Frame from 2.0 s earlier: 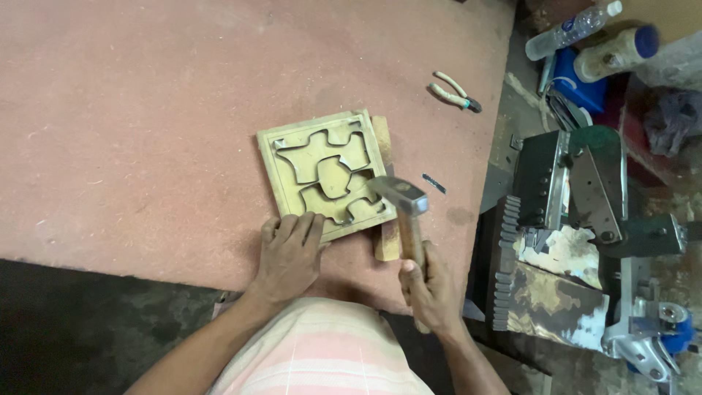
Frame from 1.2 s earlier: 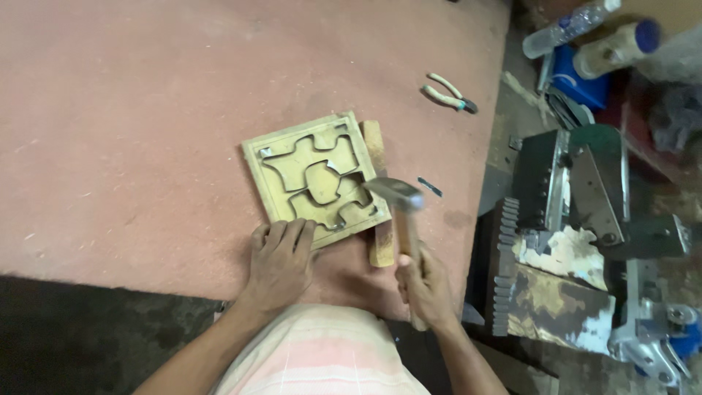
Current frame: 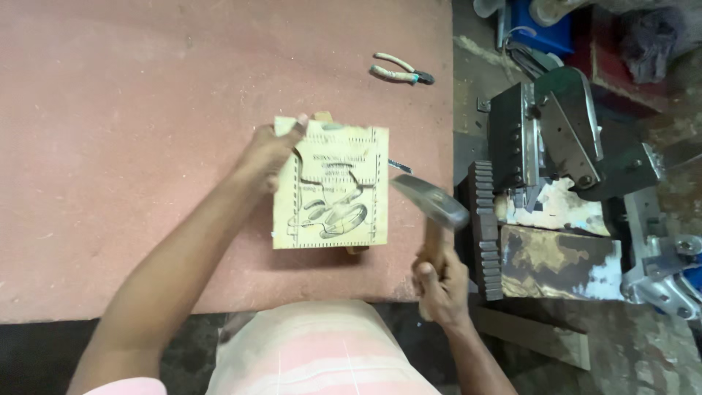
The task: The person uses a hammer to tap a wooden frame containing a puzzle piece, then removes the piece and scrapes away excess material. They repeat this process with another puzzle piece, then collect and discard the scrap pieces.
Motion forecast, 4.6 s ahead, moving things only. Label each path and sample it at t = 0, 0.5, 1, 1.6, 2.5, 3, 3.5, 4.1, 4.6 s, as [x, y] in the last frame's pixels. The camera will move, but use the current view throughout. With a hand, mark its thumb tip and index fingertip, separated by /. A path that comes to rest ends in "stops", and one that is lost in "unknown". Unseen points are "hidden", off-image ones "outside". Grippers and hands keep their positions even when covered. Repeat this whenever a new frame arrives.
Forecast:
square wooden die frame: [331, 184] [340, 186] [340, 184] [339, 188] [340, 186] [337, 187] [337, 188] [304, 118] [321, 204]
wooden-handled hammer: [435, 236] [411, 213] [394, 215] [415, 223] [391, 214] [390, 217] [389, 228] [434, 247] [447, 240]
left hand: [304, 117]/[309, 135] [330, 150]/[305, 134] [331, 150]/[307, 132] [331, 151]/[306, 134] [330, 152]/[307, 137] [329, 150]/[305, 133] [329, 149]/[306, 135] [249, 99]/[251, 107] [288, 262]/[304, 244]
right hand: [424, 267]/[419, 257] [403, 236]/[403, 237] [394, 233]/[394, 240] [416, 244]/[411, 258] [390, 230]/[385, 232] [385, 234]/[390, 244] [390, 246]/[387, 246] [420, 259]/[415, 267] [435, 249]/[426, 256]

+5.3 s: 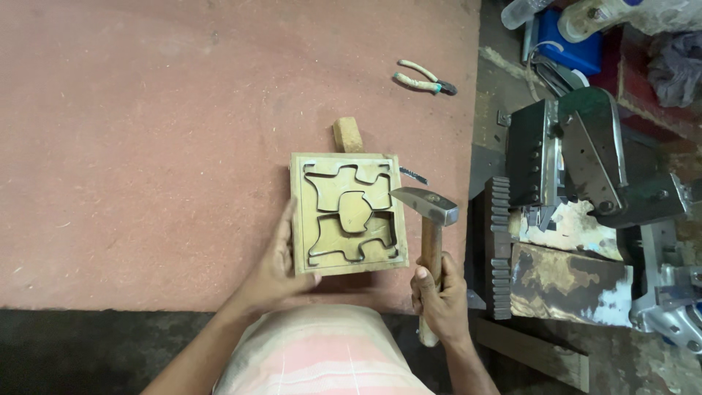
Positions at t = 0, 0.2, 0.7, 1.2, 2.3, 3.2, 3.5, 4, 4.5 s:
square wooden die frame: [349, 214] [348, 214] [349, 208] [343, 195] [292, 197] [154, 217] [147, 221] [145, 229] [275, 226]
wooden-handled hammer: [431, 248] [432, 248] [407, 263] [431, 303] [377, 250] [429, 273] stops
long wooden block: [349, 137] [349, 137] [349, 137] [349, 137] [349, 137] [349, 137] [349, 137] [336, 197] [348, 213]
wooden puzzle piece: hidden hidden hidden hidden hidden [297, 219] [301, 171] [314, 80] [314, 80]
left hand: [316, 274]/[289, 201] [311, 226]/[296, 199] [312, 210]/[317, 194] [303, 206]/[307, 193] [251, 202]/[257, 195] [114, 241]/[117, 238] [105, 247]/[109, 247] [95, 252]/[107, 242] [245, 189]/[265, 168]
right hand: [420, 267]/[419, 267] [420, 267]/[418, 267] [407, 287]/[397, 286] [420, 326]/[406, 314] [375, 275]/[378, 277] [318, 231]/[309, 194] [310, 199]/[304, 178] [330, 230]/[356, 203] [356, 287]/[372, 260]

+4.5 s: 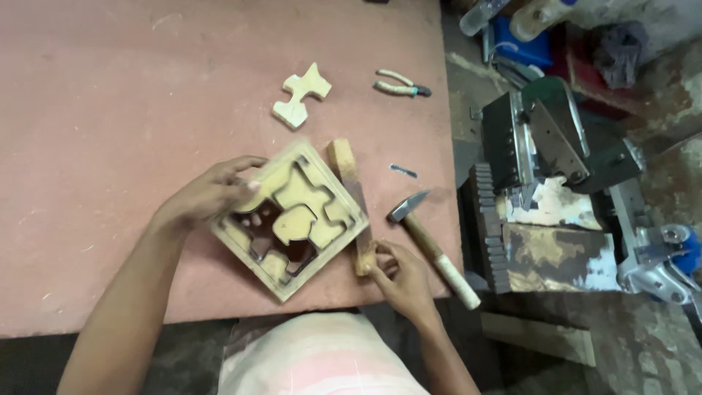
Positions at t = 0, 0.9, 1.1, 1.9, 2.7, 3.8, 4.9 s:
square wooden die frame: [290, 219] [310, 205] [310, 208] [311, 208] [322, 210] [323, 209] [316, 208]
wooden-handled hammer: [434, 252] [437, 232] [397, 253] [433, 268] [423, 237] [421, 220] [434, 236]
long wooden block: [353, 200] [347, 145] stops
left hand: [260, 189]/[274, 169] [331, 259]/[319, 220] [334, 257]/[319, 220] [333, 260]/[319, 219] [342, 264]/[315, 198] [330, 269]/[315, 199] [330, 265]/[311, 195]
right hand: [369, 267]/[379, 241] [441, 249]/[430, 256] [398, 267]/[405, 267] [411, 279]/[416, 285] [417, 258]/[424, 260] [423, 244]/[428, 247] [428, 252]/[429, 255]

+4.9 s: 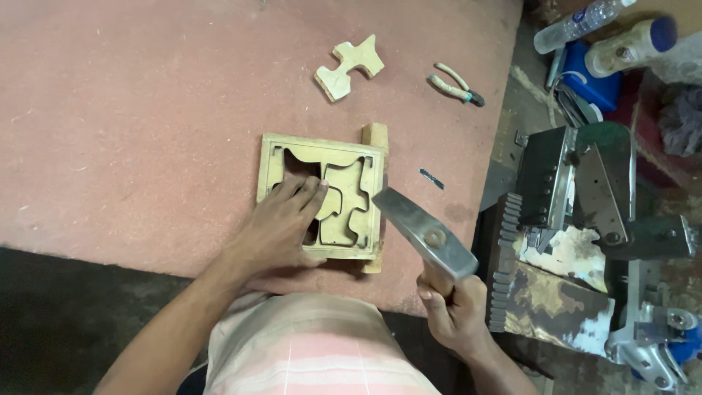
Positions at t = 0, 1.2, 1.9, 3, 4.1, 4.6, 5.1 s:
square wooden die frame: [320, 197] [316, 198] [314, 192] [257, 145] [329, 203] [227, 171] [354, 220]
wooden-handled hammer: [438, 269] [406, 219] [421, 253] [432, 266] [429, 260] [433, 271] [435, 265]
long wooden block: [376, 137] [376, 137] [376, 137] [335, 244] [338, 281] [353, 214] [396, 248]
left hand: [318, 261]/[319, 183] [316, 262]/[317, 183] [312, 250]/[341, 208] [156, 143]/[211, 127] [301, 211]/[288, 182] [197, 191]/[194, 172] [330, 212]/[329, 192]
right hand: [425, 283]/[424, 286] [398, 243]/[413, 249] [411, 265]/[425, 264] [325, 248]/[352, 212] [419, 260]/[434, 252] [339, 247]/[360, 235] [428, 271]/[445, 270]

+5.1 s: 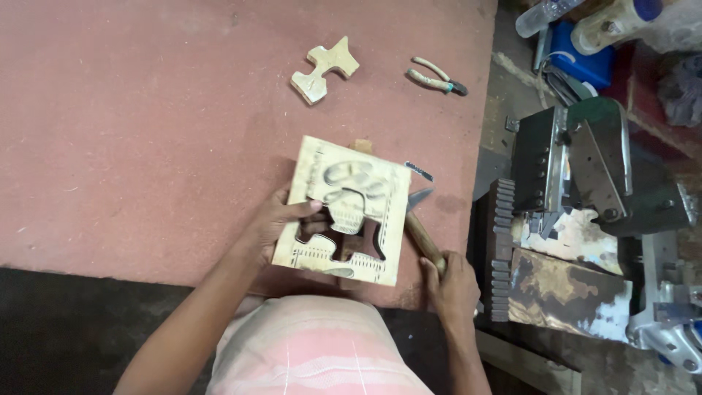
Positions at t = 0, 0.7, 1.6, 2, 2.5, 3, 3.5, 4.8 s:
square wooden die frame: [343, 212] [352, 212] [353, 209] [349, 212] [353, 209] [344, 159] [307, 191] [331, 220]
wooden-handled hammer: [431, 251] [420, 252] [403, 257] [403, 259] [415, 262] [479, 275] [483, 259] [412, 303]
left hand: [318, 206]/[316, 187] [333, 210]/[334, 191] [325, 218]/[328, 198] [328, 219]/[324, 200] [325, 191]/[327, 182] [297, 165]/[310, 149] [199, 170]/[247, 138] [288, 262]/[312, 213]
right hand: [425, 258]/[442, 256] [417, 275]/[418, 281] [401, 283]/[404, 293] [402, 285]/[400, 296] [404, 284]/[404, 290] [442, 283]/[448, 280] [449, 268]/[447, 266] [400, 309]/[404, 298]

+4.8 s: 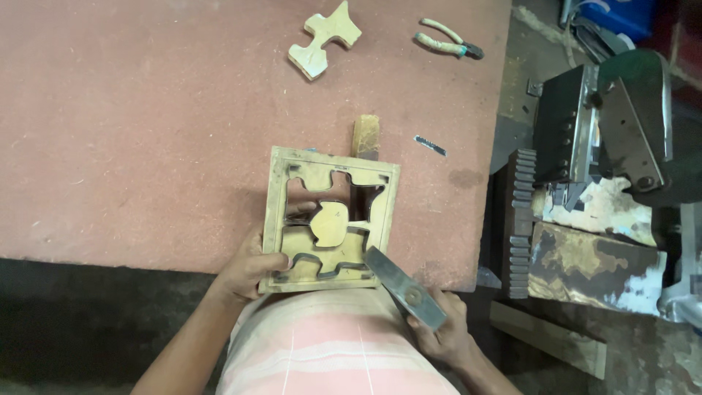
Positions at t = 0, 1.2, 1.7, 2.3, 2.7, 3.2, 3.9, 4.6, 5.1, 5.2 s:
square wooden die frame: [329, 222] [315, 199] [307, 182] [297, 180] [280, 171] [282, 171] [275, 163] [240, 147] [239, 161] [260, 169]
wooden-handled hammer: [419, 305] [386, 291] [350, 272] [358, 283] [386, 243] [376, 239] [353, 262] [372, 267] [418, 266] [420, 265]
wooden puzzle piece: [325, 249] [317, 229] [320, 214] [318, 211] [301, 213] [296, 213] [285, 197] [265, 183] [269, 191] [269, 191]
left hand: [285, 270]/[309, 215] [288, 258]/[295, 200] [284, 246]/[288, 193] [279, 245]/[275, 186] [268, 245]/[264, 182] [265, 243]/[261, 176] [272, 224]/[276, 189] [250, 217]/[236, 176] [197, 191]/[196, 161] [200, 207]/[212, 166]
right hand: [407, 311]/[412, 298] [377, 300]/[388, 306] [350, 300]/[353, 289] [353, 292]/[364, 292] [381, 266]/[389, 266] [370, 263]/[377, 260] [343, 277]/[345, 264] [360, 277]/[366, 267] [410, 268]/[428, 256] [408, 261]/[421, 249]

